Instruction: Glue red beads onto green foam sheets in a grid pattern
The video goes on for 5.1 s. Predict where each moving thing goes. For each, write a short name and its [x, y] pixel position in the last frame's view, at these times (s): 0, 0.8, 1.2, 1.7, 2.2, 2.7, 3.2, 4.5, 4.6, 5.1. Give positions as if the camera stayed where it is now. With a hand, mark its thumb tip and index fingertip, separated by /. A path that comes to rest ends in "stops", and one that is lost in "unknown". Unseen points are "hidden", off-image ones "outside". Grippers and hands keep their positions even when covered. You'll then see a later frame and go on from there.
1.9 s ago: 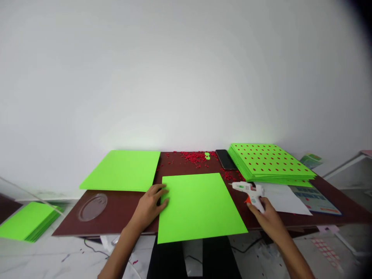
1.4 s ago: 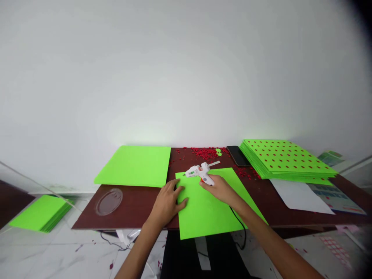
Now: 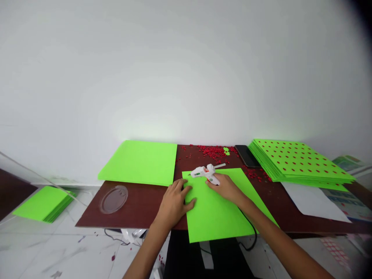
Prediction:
white hot glue gun: [205, 172] [213, 173] [214, 173] [214, 173] [221, 173] [222, 173] [222, 172] [230, 172] [231, 173] [234, 172]
right hand: [208, 182]/[211, 185] [216, 183]/[218, 186] [216, 182]/[218, 186] [216, 182]/[219, 186] [224, 182]/[227, 185] [225, 182]/[229, 186] [224, 181]/[226, 184] [232, 182]/[236, 186] [232, 182]/[235, 186] [239, 181]/[241, 187]

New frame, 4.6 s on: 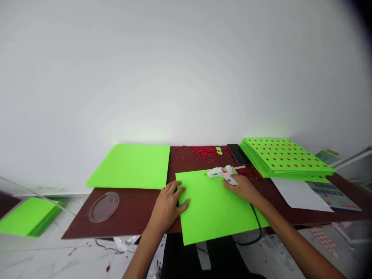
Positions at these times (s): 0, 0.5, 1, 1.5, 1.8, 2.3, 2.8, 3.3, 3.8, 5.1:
plain green foam sheet: [213, 201] [213, 201] [213, 202] [212, 199] [216, 199] [217, 215] [212, 201] stops
white hot glue gun: [223, 173] [225, 172] [268, 184] stops
small red bead: hidden hidden hidden hidden hidden hidden hidden hidden [209, 161] [207, 171]
left hand: [186, 201]/[186, 191] [184, 201]/[185, 191] [180, 204]/[195, 194] [183, 199]/[181, 187] [188, 206]/[193, 191] [192, 211]/[195, 210] [191, 210]/[195, 208] [206, 215]/[213, 208] [222, 210]/[229, 204] [222, 210]/[229, 203]
right hand: [225, 181]/[228, 185] [230, 180]/[233, 186] [272, 190]/[277, 196] [230, 192]/[224, 185] [236, 193]/[229, 186] [237, 197]/[229, 191] [231, 193]/[223, 186] [216, 165]/[211, 163] [210, 162]/[208, 163] [210, 172]/[205, 172]

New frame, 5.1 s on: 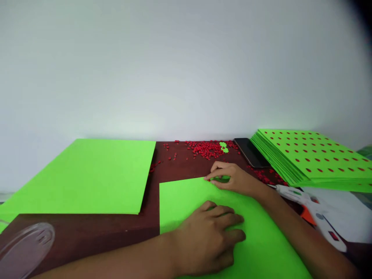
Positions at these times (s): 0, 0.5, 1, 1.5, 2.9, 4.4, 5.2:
small red bead: [208, 180] [207, 180] [208, 179] [203, 183] stops
small red bead: hidden hidden hidden hidden hidden [208, 167] [190, 185]
right hand: [212, 181]/[205, 181] [210, 181]/[205, 180] [209, 181]/[207, 181] [204, 184]/[202, 184] [206, 185]/[205, 190] [210, 167]/[209, 166] [192, 186]/[188, 187]

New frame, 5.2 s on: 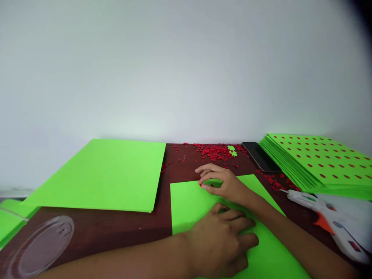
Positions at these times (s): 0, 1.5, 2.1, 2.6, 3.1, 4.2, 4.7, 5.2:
small red bead: hidden hidden hidden [225, 166] [204, 187] [206, 187] [206, 192] [205, 191]
right hand: [203, 186]/[199, 187] [206, 188]/[202, 191] [217, 176]/[208, 176] [226, 167]/[224, 168] [204, 187]/[206, 188] [211, 187]/[209, 188] [208, 194]/[206, 193] [207, 191]/[205, 191]

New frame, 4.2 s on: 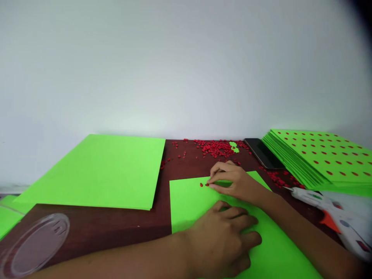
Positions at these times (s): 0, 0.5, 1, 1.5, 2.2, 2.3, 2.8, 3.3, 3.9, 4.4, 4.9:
small red bead: [207, 184] [207, 190] [206, 189] [190, 185] stops
right hand: [212, 184]/[210, 186] [209, 192]/[207, 191] [208, 189]/[206, 189] [190, 188]/[188, 186] [199, 185]/[188, 189] [200, 184]/[189, 190] [200, 184]/[190, 189] [200, 184]/[189, 190] [211, 160]/[204, 160] [199, 178]/[196, 177] [197, 183]/[192, 182]

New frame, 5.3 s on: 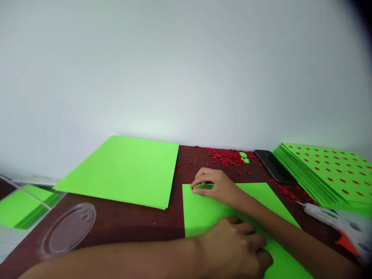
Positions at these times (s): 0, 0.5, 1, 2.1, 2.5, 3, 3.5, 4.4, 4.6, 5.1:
white hot glue gun: [341, 222] [341, 222] [341, 222] [335, 221] [323, 226] [275, 198] [273, 198] [278, 206] [289, 201] [287, 201]
left hand: [262, 265]/[254, 259] [262, 265]/[257, 257] [261, 262]/[257, 257] [261, 268]/[255, 268] stops
right hand: [194, 190]/[192, 189] [189, 194]/[187, 189] [193, 192]/[191, 196] [356, 240]/[365, 248] [322, 242]/[327, 239] [274, 209]/[267, 201] [273, 212]/[269, 213] [280, 218]/[272, 208] [286, 215]/[285, 216] [285, 213]/[284, 218]

